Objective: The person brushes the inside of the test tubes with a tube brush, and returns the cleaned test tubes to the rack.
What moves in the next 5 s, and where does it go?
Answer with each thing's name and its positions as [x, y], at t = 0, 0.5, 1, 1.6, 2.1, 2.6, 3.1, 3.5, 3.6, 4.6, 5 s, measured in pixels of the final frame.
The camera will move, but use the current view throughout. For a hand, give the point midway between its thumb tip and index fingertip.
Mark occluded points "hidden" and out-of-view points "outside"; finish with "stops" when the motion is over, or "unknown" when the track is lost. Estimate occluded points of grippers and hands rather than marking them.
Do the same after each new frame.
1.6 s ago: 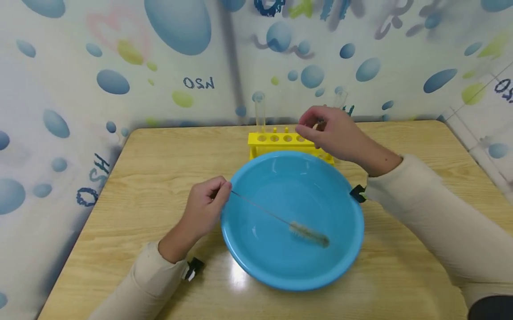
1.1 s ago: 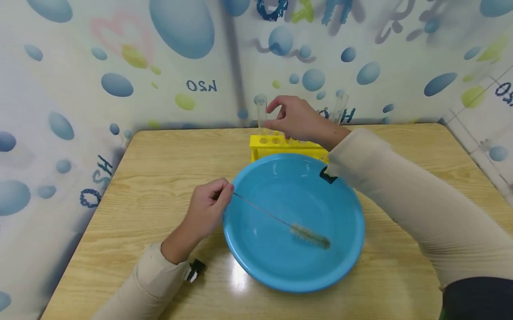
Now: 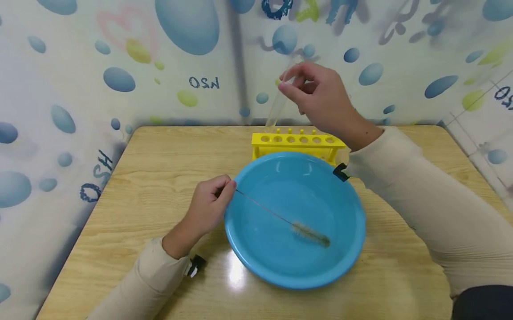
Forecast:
wire test tube brush: [281, 218] [282, 218] [283, 218] [276, 212] [256, 196] [240, 175] [240, 171] [241, 172] [241, 172] [258, 176] [263, 180]
clear glass test tube: [277, 105] [340, 139] [342, 183] [326, 189] [327, 188] [327, 188] [328, 186] [328, 185] [328, 186] stops
left hand: [228, 190] [229, 191] [228, 191] [223, 187] [199, 174] [168, 159] [167, 159] [169, 159] [170, 159] [190, 164] [195, 171]
right hand: [278, 85] [328, 138] [319, 181] [309, 188] stops

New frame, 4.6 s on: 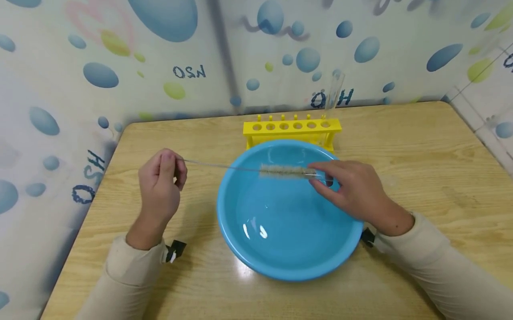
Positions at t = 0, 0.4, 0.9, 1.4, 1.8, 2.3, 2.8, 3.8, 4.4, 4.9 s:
wire test tube brush: [246, 169] [253, 173] [263, 173] [268, 176] [268, 177] [272, 174] [278, 171] [294, 177] [301, 179] [306, 185]
clear glass test tube: [323, 175] [323, 178] [324, 178] [325, 178] [325, 178] [326, 176] [326, 176] [327, 180] [324, 179] [321, 185]
left hand: [173, 161] [179, 168] [190, 170] [189, 174] [184, 176] [191, 181] [200, 190] [226, 199] [241, 198] [247, 199]

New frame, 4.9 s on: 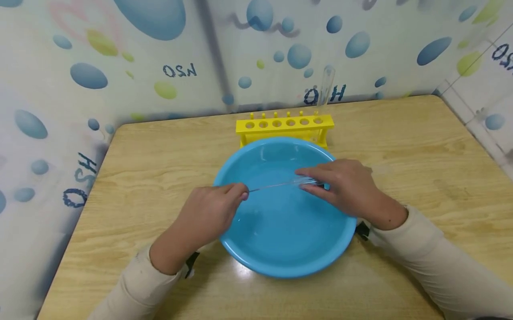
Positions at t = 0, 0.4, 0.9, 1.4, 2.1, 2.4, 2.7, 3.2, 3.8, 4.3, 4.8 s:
left hand: [241, 199] [243, 201] [247, 201] [243, 185] [243, 193] [243, 193] [245, 193] [238, 188] [242, 188] [235, 190] [232, 194]

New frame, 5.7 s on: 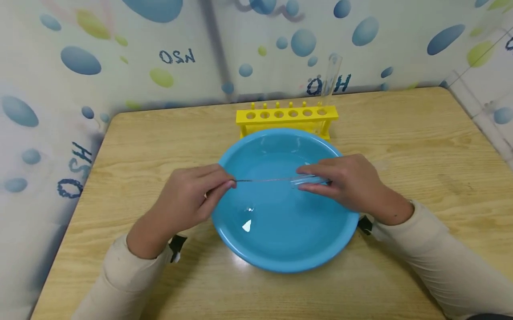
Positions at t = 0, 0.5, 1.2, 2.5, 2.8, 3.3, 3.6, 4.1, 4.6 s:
left hand: [232, 186] [237, 183] [235, 178] [233, 180] [233, 181] [233, 178] [232, 183] [220, 186] [221, 185]

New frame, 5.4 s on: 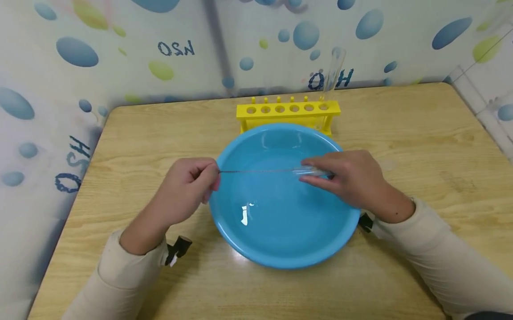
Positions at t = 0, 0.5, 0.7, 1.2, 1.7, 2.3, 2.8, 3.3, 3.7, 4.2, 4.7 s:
left hand: [211, 180] [219, 178] [219, 176] [227, 176] [223, 183] [202, 187] [206, 175] [200, 163] [206, 158] [211, 161] [205, 152]

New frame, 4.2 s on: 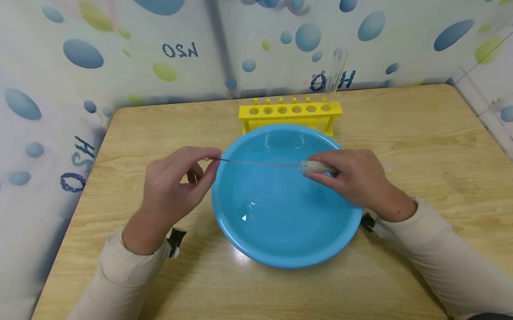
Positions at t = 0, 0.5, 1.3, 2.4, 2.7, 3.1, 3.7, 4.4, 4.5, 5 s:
wire test tube brush: [283, 165] [283, 165] [282, 165] [282, 165] [282, 164] [282, 165] [275, 166] [269, 162] stops
left hand: [215, 160] [209, 151] [208, 153] [208, 154] [209, 159] [207, 167] [196, 161] [188, 159] [188, 160] [191, 169]

